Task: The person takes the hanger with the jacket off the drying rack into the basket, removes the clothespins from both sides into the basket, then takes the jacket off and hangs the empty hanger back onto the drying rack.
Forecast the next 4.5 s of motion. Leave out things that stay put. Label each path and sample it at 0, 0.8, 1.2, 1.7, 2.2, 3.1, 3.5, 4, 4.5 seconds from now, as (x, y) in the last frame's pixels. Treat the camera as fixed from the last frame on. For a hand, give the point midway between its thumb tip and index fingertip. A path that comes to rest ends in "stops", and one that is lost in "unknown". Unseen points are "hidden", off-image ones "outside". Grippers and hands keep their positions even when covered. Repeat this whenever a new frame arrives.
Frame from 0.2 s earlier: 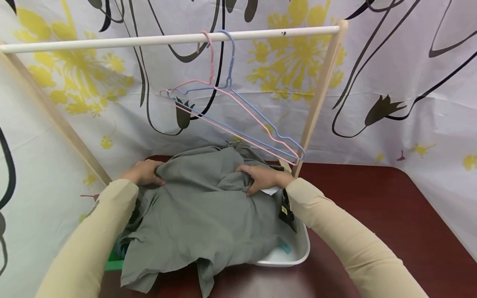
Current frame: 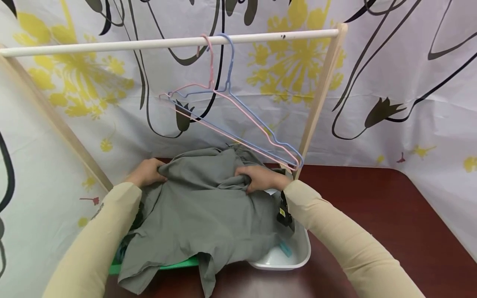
grey jacket: (203, 211) (196, 204) (188, 200) (179, 195) (166, 176) (176, 201) (177, 204) (185, 206) (182, 212)
left hand: (171, 178) (161, 158) (147, 145) (143, 132) (141, 106) (155, 213) (168, 222) (172, 234) (174, 202)
right hand: (245, 187) (246, 160) (231, 166) (210, 167) (189, 130) (184, 220) (192, 212) (202, 225) (210, 205)

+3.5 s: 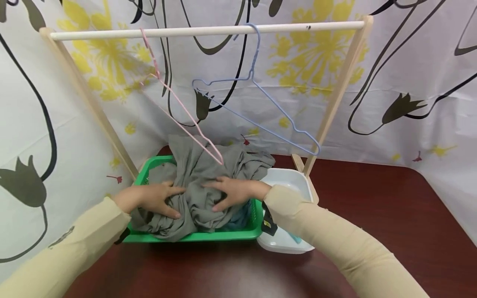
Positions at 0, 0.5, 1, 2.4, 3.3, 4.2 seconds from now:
grey jacket: (198, 186) (204, 190) (202, 193) (208, 191) (197, 194) hidden
left hand: (189, 203) (191, 215) (196, 184) (195, 149) (191, 196) unknown
right hand: (211, 195) (219, 208) (228, 189) (255, 150) (219, 192) unknown

